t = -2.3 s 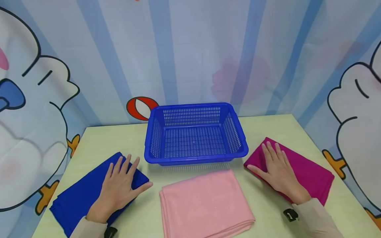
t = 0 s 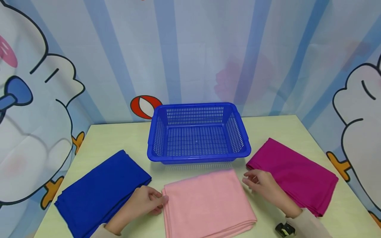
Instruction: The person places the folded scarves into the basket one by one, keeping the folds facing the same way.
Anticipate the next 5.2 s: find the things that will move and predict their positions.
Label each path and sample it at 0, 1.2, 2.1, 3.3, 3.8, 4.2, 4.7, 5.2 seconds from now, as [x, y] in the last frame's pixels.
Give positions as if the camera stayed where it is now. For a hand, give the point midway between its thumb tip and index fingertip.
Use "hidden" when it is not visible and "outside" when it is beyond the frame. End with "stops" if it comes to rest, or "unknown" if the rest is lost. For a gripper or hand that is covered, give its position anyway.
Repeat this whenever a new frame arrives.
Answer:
left hand: [168, 193] [172, 201] [172, 199] [174, 203] [175, 197] [173, 193] stops
right hand: [239, 173] [233, 181] stops

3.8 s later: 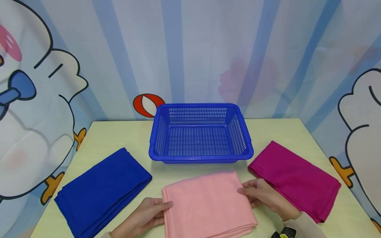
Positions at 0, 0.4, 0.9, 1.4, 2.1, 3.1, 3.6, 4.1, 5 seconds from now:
light pink folded scarf: [208, 206] [207, 207] [207, 207] [206, 207] [203, 204] [201, 196] [202, 189] [204, 179] [205, 165]
left hand: [176, 197] [173, 193] [173, 192] [172, 191] [167, 186] [164, 175] [164, 166] [167, 158] [167, 146]
right hand: [233, 184] [233, 186] [233, 187] [234, 185] [233, 183] [234, 175] [234, 167] [236, 159] [236, 146]

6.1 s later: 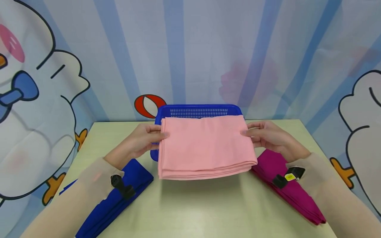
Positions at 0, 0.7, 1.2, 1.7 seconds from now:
light pink folded scarf: [206, 147] [206, 139] [204, 134] [201, 130]
left hand: [170, 131] [171, 125] [171, 121] [170, 117]
right hand: [236, 131] [234, 125] [231, 121] [229, 117]

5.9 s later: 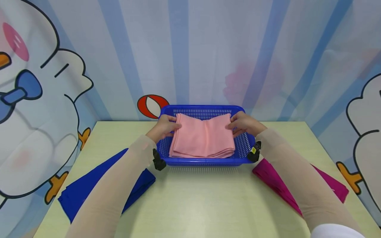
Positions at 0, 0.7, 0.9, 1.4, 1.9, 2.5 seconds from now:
left hand: [180, 122] [181, 121] [181, 120] [182, 119] [184, 118] [194, 120]
right hand: [224, 127] [222, 127] [222, 128] [224, 126] [229, 126] [235, 126]

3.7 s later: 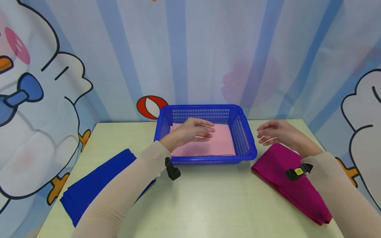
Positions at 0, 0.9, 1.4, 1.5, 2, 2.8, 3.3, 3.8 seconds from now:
left hand: [211, 128] [229, 136] [242, 141] [244, 142] [258, 147] [274, 154] [279, 156] [274, 152]
right hand: [252, 130] [277, 142] [295, 154] [298, 157] [313, 168] [328, 183] [329, 186] [330, 189]

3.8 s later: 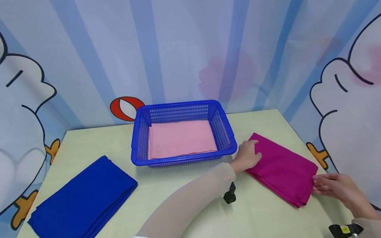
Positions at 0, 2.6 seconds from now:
left hand: [253, 144] [243, 148]
right hand: [304, 174] [295, 175]

